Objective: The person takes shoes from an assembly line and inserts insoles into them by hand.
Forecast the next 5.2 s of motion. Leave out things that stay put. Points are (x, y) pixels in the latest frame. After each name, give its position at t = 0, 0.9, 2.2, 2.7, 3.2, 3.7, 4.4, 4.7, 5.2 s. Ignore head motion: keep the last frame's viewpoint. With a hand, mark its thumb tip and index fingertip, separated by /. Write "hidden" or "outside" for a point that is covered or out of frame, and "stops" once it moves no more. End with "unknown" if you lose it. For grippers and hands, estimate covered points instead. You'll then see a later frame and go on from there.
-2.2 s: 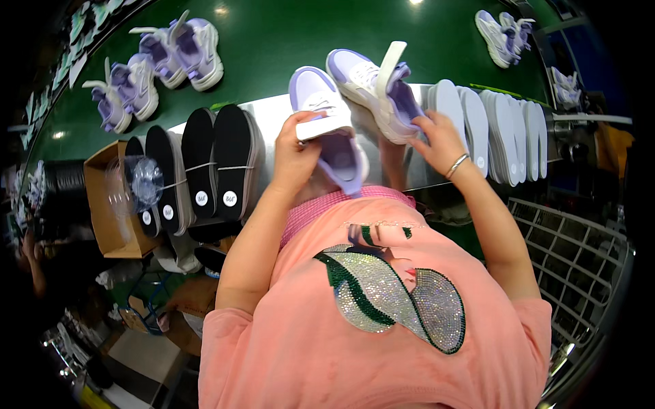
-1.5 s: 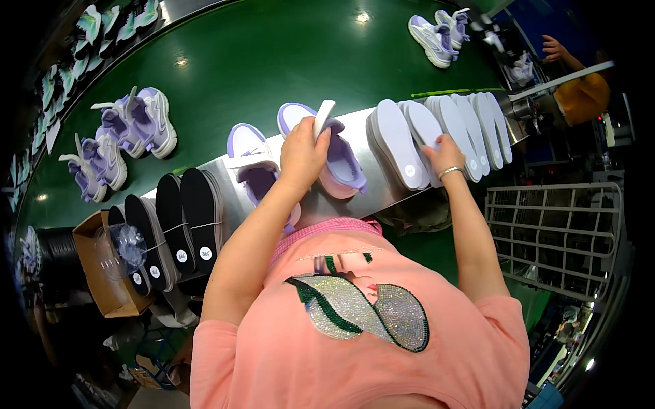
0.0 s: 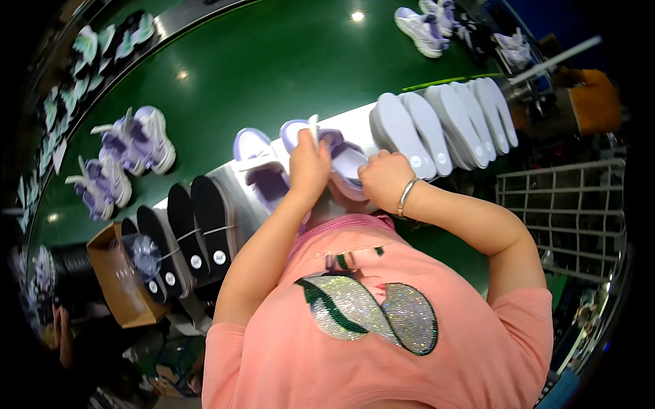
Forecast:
white and purple sneaker: (330, 158) (327, 158) (324, 167) (316, 164) (327, 165) (326, 166) (333, 167) (330, 157) (327, 164)
light grey insole: (351, 167) hidden (337, 167) (341, 169) (343, 170) (346, 172) (346, 172) (347, 168) (335, 169)
left hand: (325, 140)/(312, 136) (314, 143)/(306, 137) (314, 161)/(306, 152) (314, 156)/(306, 146) (317, 152)/(306, 144) (316, 153)/(308, 144) (317, 143)/(324, 148) (324, 150)/(332, 148) (316, 144)/(312, 138)
right hand: (364, 186)/(371, 178) (337, 182)/(342, 177) (356, 189)/(353, 184) (333, 187)/(339, 184) (342, 182)/(342, 178) (371, 199)/(367, 197) (360, 169)/(354, 153) (368, 176)/(363, 152) (355, 172)/(353, 163)

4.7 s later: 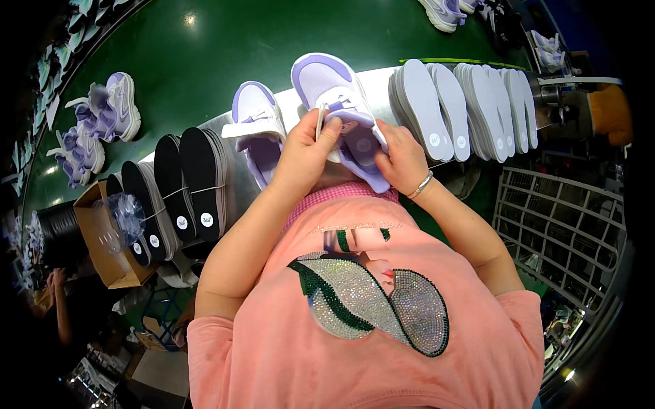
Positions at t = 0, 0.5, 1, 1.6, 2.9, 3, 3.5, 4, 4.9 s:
white and purple sneaker: (260, 133) (260, 133) (260, 133) (269, 112) (191, 59) stops
white and purple sneaker: (340, 118) (335, 125) (331, 120) (317, 130) (233, 48) stops
white and purple sneaker: (441, 13) (441, 13) (441, 13) (441, 13) outside outside (337, 46) (320, 135) (324, 136)
white and purple sneaker: outside outside outside outside outside outside (378, 11) (396, 117) (385, 116)
light grey insole: (360, 143) (345, 140) (341, 136) (331, 145) hidden hidden hidden hidden hidden
light grey insole: hidden hidden hidden hidden hidden hidden (444, 110) (444, 110) (435, 61)
left hand: (336, 117)/(345, 114) (327, 107)/(322, 97) (279, 160)/(274, 158) (310, 135)/(289, 135) unknown
right hand: (381, 151)/(380, 122) (367, 142)/(366, 131) (356, 140)/(357, 132) (323, 97)/(323, 99) (441, 8)/(446, 6) (437, 9)/(444, 7) (363, 55)/(365, 48) (390, 146)/(391, 135) (445, 112)/(448, 91)

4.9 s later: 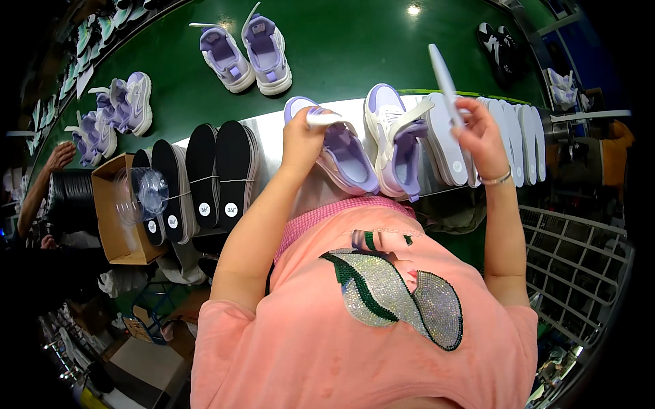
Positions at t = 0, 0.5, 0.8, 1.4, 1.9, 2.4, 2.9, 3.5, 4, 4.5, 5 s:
white and purple sneaker: (334, 148) (332, 145) (331, 144) (330, 146) (331, 146) (334, 148) (326, 153) (336, 145) (323, 126) stops
light grey insole: (445, 85) (346, 151) (348, 154) hidden hidden (349, 166) (348, 172) (352, 163) (341, 157) (328, 150) (328, 150)
left hand: (330, 115)/(327, 116) (328, 107)/(329, 113) (323, 108)/(318, 110) (335, 150)/(323, 118) (332, 149)/(321, 120) (332, 148)/(322, 123) (325, 160)/(318, 134) (331, 126)/(335, 123) (362, 126)/(351, 91) (394, 139)/(385, 129) (395, 136)/(383, 130)
right hand: (452, 133)/(456, 113) (364, 173)/(363, 166) (359, 177)/(365, 161) (346, 171)/(346, 167) (349, 177)/(348, 172) (365, 197)/(364, 187) (375, 159)/(366, 150) (367, 192)/(361, 181) (403, 191)/(405, 181) (462, 151)/(476, 146) (466, 147)/(479, 143)

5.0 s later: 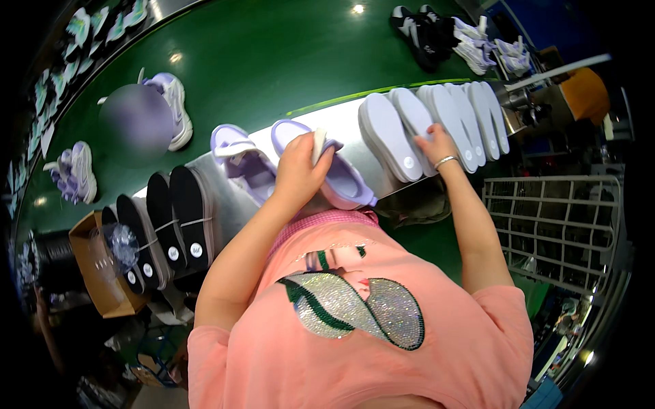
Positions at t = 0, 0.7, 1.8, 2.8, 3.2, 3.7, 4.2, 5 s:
light grey insole: (414, 121) (339, 170) hidden (340, 175) (348, 174) stops
left hand: (332, 150)/(318, 146) (319, 139)/(312, 137) (321, 138)/(314, 134) (317, 152)/(309, 144) (322, 152)/(316, 145) (322, 157)/(317, 149) (326, 152)/(319, 142) (332, 146)/(322, 135)
right hand: (417, 139)/(430, 132) (356, 187)/(362, 177) (333, 187)/(343, 183) (359, 179)/(351, 172) (373, 202)/(369, 194) (369, 187)/(361, 177) (356, 195)/(360, 193) (351, 189)/(357, 188)

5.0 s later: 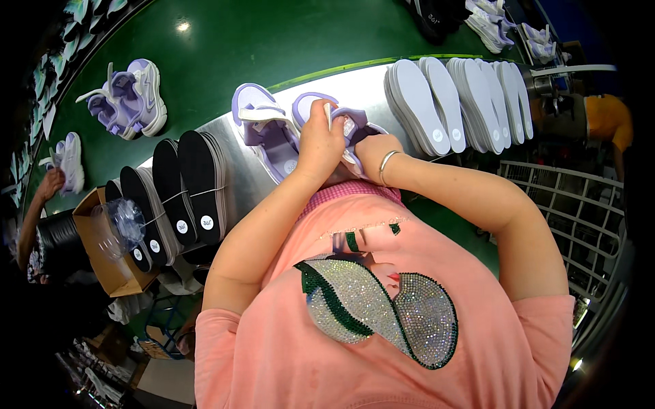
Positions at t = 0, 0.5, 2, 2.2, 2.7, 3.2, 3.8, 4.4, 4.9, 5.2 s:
white and purple sneaker: (266, 131) (266, 131) (266, 131) (266, 131) (266, 131) (289, 118) (204, 49) (194, 52) stops
white and purple sneaker: (343, 131) (345, 130) (340, 117) (341, 116) (353, 128) (345, 116) (256, 43) (237, 36) stops
black and grey sneaker: (426, 18) (426, 18) (426, 18) (426, 18) (426, 18) (426, 18) (426, 18) outside outside (331, 84)
black and grey sneaker: (441, 6) (441, 6) (441, 6) (441, 6) (441, 6) (441, 6) (441, 6) outside outside (370, 69)
light grey insole: (359, 146) (362, 147) hidden hidden (365, 141) (359, 131) (254, 56) (240, 38) stops
left hand: (341, 117)/(330, 104) (341, 112)/(330, 102) (347, 115)/(334, 114) (350, 114)/(336, 112) (351, 113)/(339, 111) (342, 140)/(315, 124) (235, 44)/(213, 27) unknown
right hand: (361, 164)/(367, 163) (374, 173)/(378, 168) (347, 151)/(360, 152) (347, 150)/(359, 150) (384, 136)/(384, 133) (381, 166)/(372, 159) (390, 72)/(387, 59) (423, 35)/(427, 24) (408, 13)/(419, 16) (374, 140)/(388, 126)

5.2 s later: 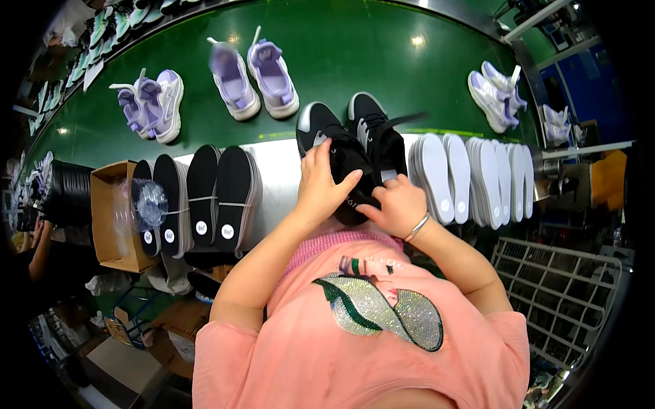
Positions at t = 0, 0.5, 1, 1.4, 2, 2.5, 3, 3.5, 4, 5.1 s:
black and grey sneaker: (334, 155) (339, 166) (335, 168) (339, 169) (342, 176) stops
black and grey sneaker: (379, 141) (386, 162) (396, 166) stops
black insole: hidden hidden hidden hidden (200, 305) (216, 292) (224, 285) (230, 280) (231, 274) (224, 277)
left hand: (356, 171)/(328, 139) (368, 183)/(366, 167) (334, 147)/(337, 147) (337, 149)/(339, 150) (344, 202)/(347, 194) (168, 181)/(142, 171) (392, 237)/(404, 225) (243, 271)/(227, 279) (243, 267)/(232, 285) (236, 238)/(229, 260)
right hand: (367, 208)/(383, 197) (365, 228)/(379, 217) (341, 182)/(337, 186) (342, 167)/(342, 180) (358, 200)/(351, 200) (377, 241)/(372, 234) (408, 293)/(405, 290) (412, 286)/(410, 286) (406, 279)/(406, 278) (407, 274)/(405, 275)

